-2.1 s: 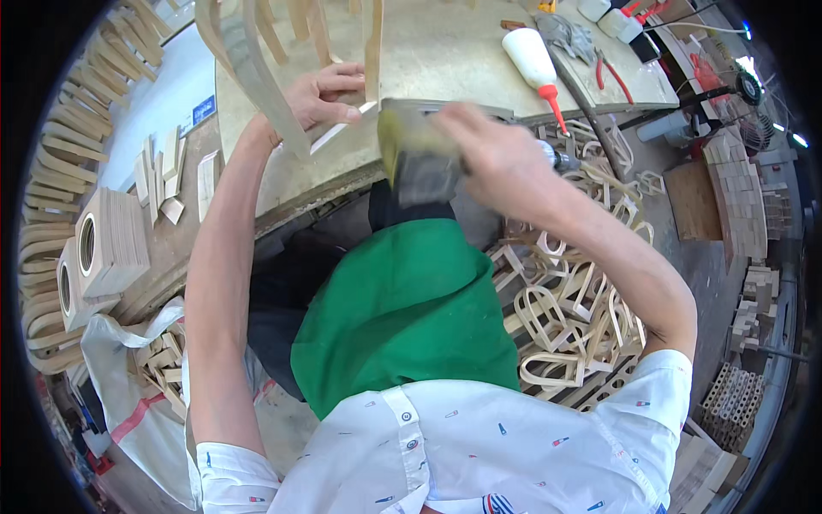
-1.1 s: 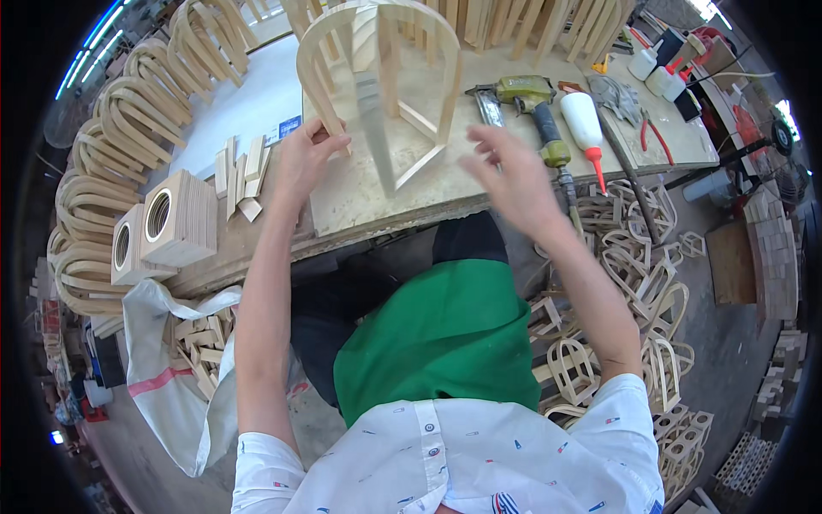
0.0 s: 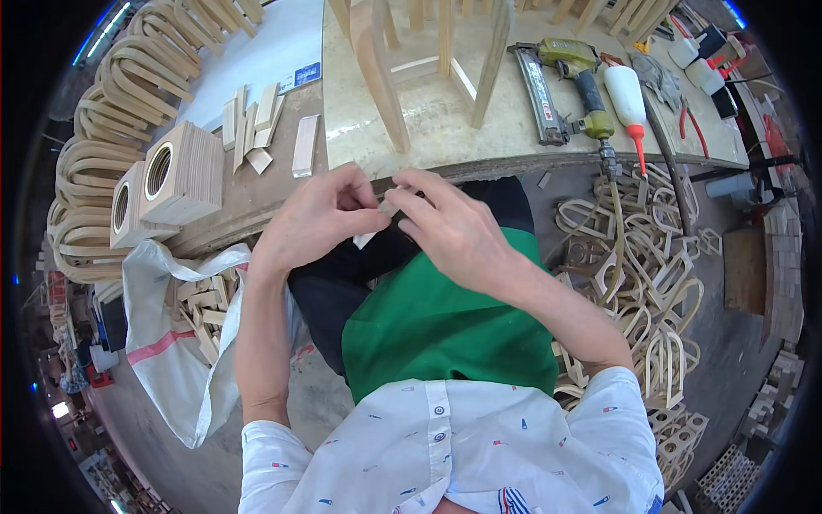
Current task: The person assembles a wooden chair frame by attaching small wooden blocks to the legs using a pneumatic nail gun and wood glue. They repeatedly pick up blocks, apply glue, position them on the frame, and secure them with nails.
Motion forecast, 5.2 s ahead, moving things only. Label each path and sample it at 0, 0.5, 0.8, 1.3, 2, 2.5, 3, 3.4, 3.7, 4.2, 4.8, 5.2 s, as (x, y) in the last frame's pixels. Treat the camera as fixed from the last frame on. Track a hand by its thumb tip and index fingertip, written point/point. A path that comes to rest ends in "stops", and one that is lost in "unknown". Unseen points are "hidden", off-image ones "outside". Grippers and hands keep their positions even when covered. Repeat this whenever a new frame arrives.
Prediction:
green pneumatic nail gun: (568, 84) (568, 84) (568, 84) (568, 84) (568, 84) (568, 84) (568, 84) (568, 84) (567, 97) (535, 182) (487, 208) (486, 208)
arched wooden frame: (430, 51) (409, 41) (419, 35) (412, 33) (408, 34) (410, 37) (410, 39) (408, 46) (410, 39) (410, 51) stops
small wooden block: (375, 224) (455, 133) (472, 133) (460, 131) (459, 129) (458, 129) (457, 128) (470, 122) stops
left hand: (381, 219)/(367, 210) (390, 142)/(395, 122) (410, 139)/(415, 119) (417, 150)/(422, 123) (417, 152)/(430, 125) (420, 148)/(426, 134) (420, 148)/(424, 137) (417, 152)/(421, 141) (422, 149)/(424, 139) (425, 146)/(426, 138) (422, 144)/(430, 130) (423, 145)/(429, 132)
right hand: (413, 219)/(401, 199) (464, 133)/(459, 122) (473, 135)/(470, 126) (459, 127)/(459, 119) (458, 126)/(457, 116) (463, 130)/(456, 121) (453, 129)/(453, 116) (565, 80)/(569, 73) (573, 79)/(583, 76) (558, 172)/(546, 165) (490, 209)/(484, 199) (489, 212)/(482, 199)

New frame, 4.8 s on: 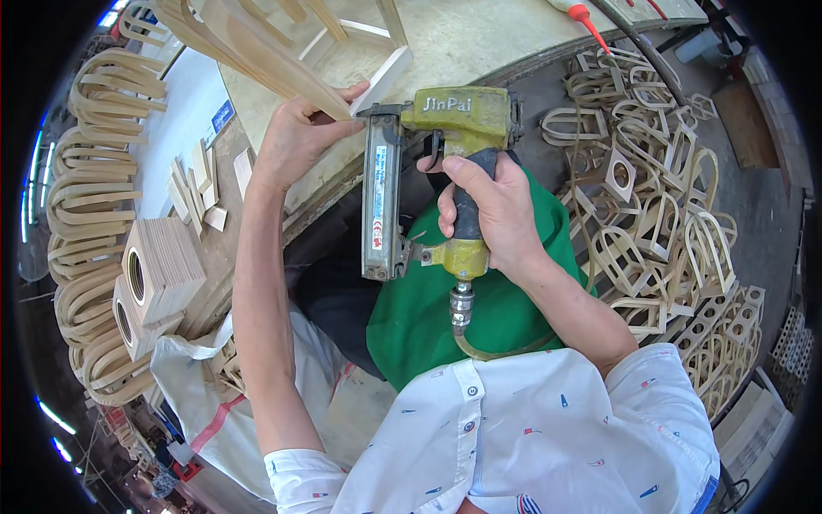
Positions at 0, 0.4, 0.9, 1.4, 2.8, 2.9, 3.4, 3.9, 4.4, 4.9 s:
green pneumatic nail gun: (443, 161) (443, 162) (446, 162) (444, 163) (487, 98) (490, 97) (528, 67) (509, 67) (498, 83) (479, 95)
arched wooden frame: (293, 41) (293, 44) (292, 41) (293, 43) (269, 25) (267, 27) (289, 36) (291, 33) (312, 38) (304, 40)
left hand: (357, 124)/(359, 107) (358, 125)/(359, 109) (353, 126)/(355, 106) (353, 126)/(355, 109) (381, 72)/(383, 43) (380, 74)/(380, 44) (390, 72)/(389, 41) stops
right hand: (453, 159)/(444, 151) (453, 162)/(442, 152) (453, 160)/(445, 153) (447, 164)/(442, 158) (491, 99)/(481, 94) (495, 98)/(486, 92) (543, 63)/(534, 55) (523, 58)/(518, 56) (537, 110)/(498, 50) (501, 115)/(472, 77)

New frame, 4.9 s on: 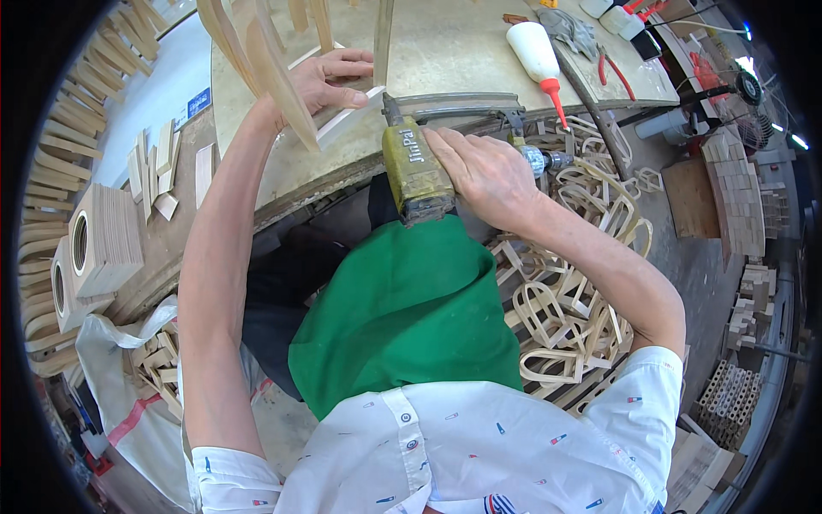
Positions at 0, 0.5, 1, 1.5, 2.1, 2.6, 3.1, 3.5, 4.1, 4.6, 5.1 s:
green pneumatic nail gun: (437, 148) (433, 148) (430, 148) (437, 146) (467, 59) (453, 51) (458, 59) stops
arched wooden frame: (298, 51) (293, 49) (293, 48) (293, 44) (297, 33) (303, 35) (288, 46) (293, 36) (285, 46) (291, 52) (271, 55)
small wooden block: (349, 116) (348, 115) (349, 116) (350, 112) (351, 116) (352, 119) (352, 73) (332, 66) (328, 65) (336, 60) (344, 59)
small wooden block: (204, 175) (204, 175) (204, 175) (204, 175) (204, 175) (204, 175) (204, 175) (201, 172) (298, 198) (350, 124) (324, 134)
left hand: (365, 101)/(373, 71) (365, 102)/(374, 70) (367, 103)/(373, 70) (366, 103)/(374, 70) (265, 122)/(273, 95) (259, 98)/(257, 85) (260, 158)/(247, 146) (213, 192)/(194, 188) (285, 195)/(275, 172) (295, 154)/(298, 129) (292, 162)/(294, 124)
right hand: (452, 168)/(435, 129) (445, 168)/(431, 130) (446, 173)/(426, 133) (454, 163)/(436, 123) (478, 29)/(475, 47) (465, 56)/(477, 36) (351, 126)/(365, 104) (374, 74)/(377, 56) (337, 183)/(327, 169) (375, 122)/(369, 104) (342, 127)/(341, 121)

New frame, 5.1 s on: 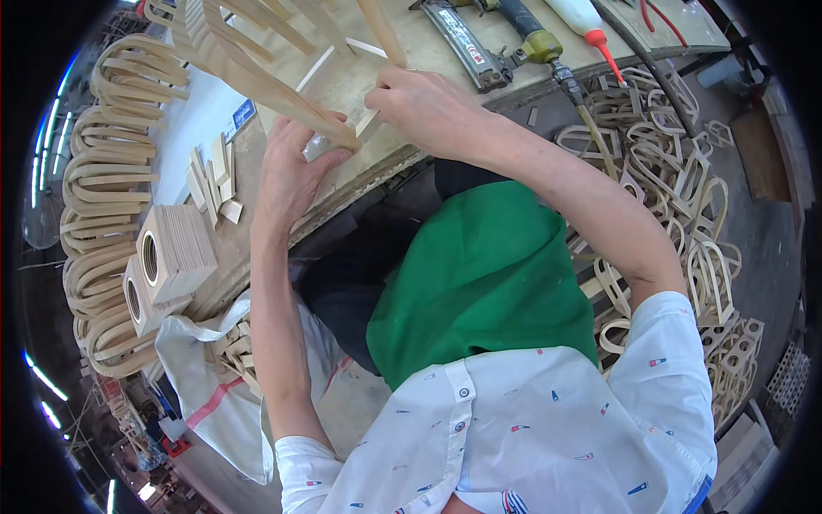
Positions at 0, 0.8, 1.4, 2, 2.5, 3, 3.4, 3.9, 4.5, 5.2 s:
green pneumatic nail gun: (495, 28) (495, 28) (495, 28) (495, 28) (492, 39) (432, 188) (428, 188) (429, 186) (431, 187) (485, 134)
arched wooden frame: (293, 62) (287, 61) (288, 60) (286, 67) (293, 59) (304, 72) (303, 72) (300, 73) (303, 72) (276, 43)
small wooden block: (367, 125) (362, 128) (362, 126) (378, 108) stops
left hand: (345, 153)/(338, 118) (361, 154)/(353, 118) (363, 154)/(363, 119) (359, 155)/(359, 125) (364, 145)/(362, 119) (362, 145)/(364, 116) (362, 147)/(364, 116) (360, 145)/(364, 117) (359, 150)/(366, 114) (360, 95)/(366, 50)
right hand: (388, 112)/(386, 106) (381, 115)/(377, 110) (376, 121)/(369, 107) outside (500, 26)/(501, 32) (454, 177)/(443, 175) (446, 179)/(434, 174) (445, 180)/(432, 178) (446, 182)/(435, 180) (494, 132)/(479, 128)

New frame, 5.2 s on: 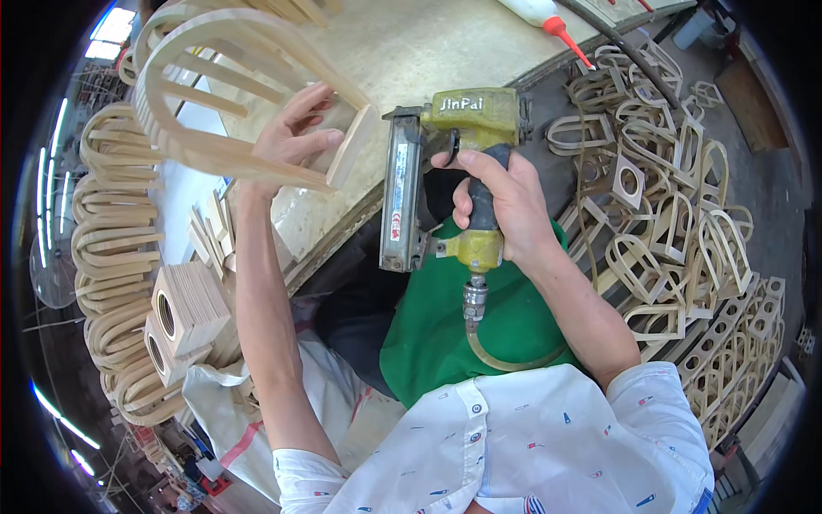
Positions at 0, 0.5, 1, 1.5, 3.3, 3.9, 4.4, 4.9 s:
green pneumatic nail gun: (455, 157) (450, 146) (493, 110) (496, 89) (444, 147) (442, 147) (466, 22) (440, 32)
arched wooden frame: (244, 100) (244, 103) (271, 106) (295, 101) (279, 103) (279, 101) (268, 97) (264, 105)
left hand: (335, 135)/(333, 89) (357, 138)/(360, 97) (362, 132)/(360, 94) (369, 128)/(369, 83) (366, 128)/(362, 90) (363, 128)/(362, 89) (301, 119)/(294, 88) (311, 185)/(310, 166)
right hand: (466, 151)/(453, 149) (462, 141)/(451, 139) (516, 103)/(498, 99) (505, 123)/(487, 92) (467, 166)/(430, 134) (467, 165)/(430, 136) outside/(461, 11) (462, 17)/(470, 8)

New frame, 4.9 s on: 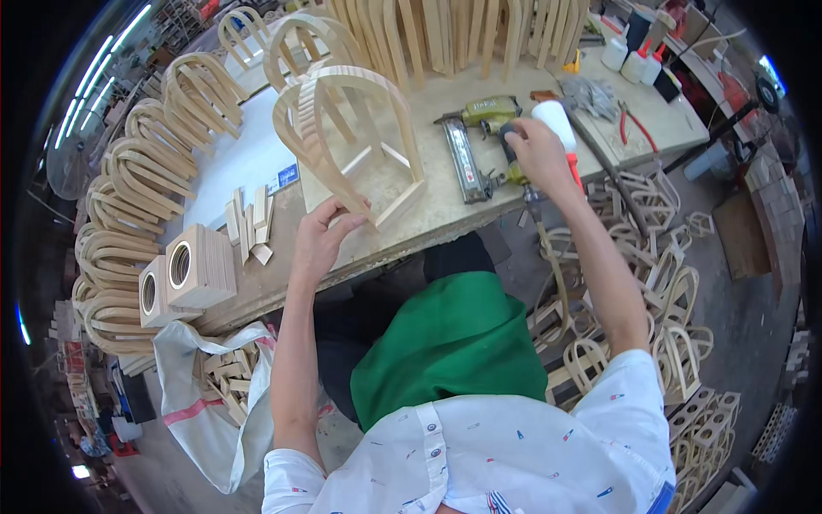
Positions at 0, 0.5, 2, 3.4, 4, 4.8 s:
green pneumatic nail gun: (488, 141) (464, 136) stops
arched wooden frame: (349, 144) (366, 175) (344, 143) (371, 169) (377, 160) (384, 161)
white glue bottle with red nozzle: (556, 127) (556, 127) (556, 127) outside outside outside
left hand: (359, 219)/(362, 205) (294, 149)/(322, 146) (279, 177)/(267, 131) (329, 131)/(326, 122) (332, 133)/(328, 124) (339, 132)/(332, 121)

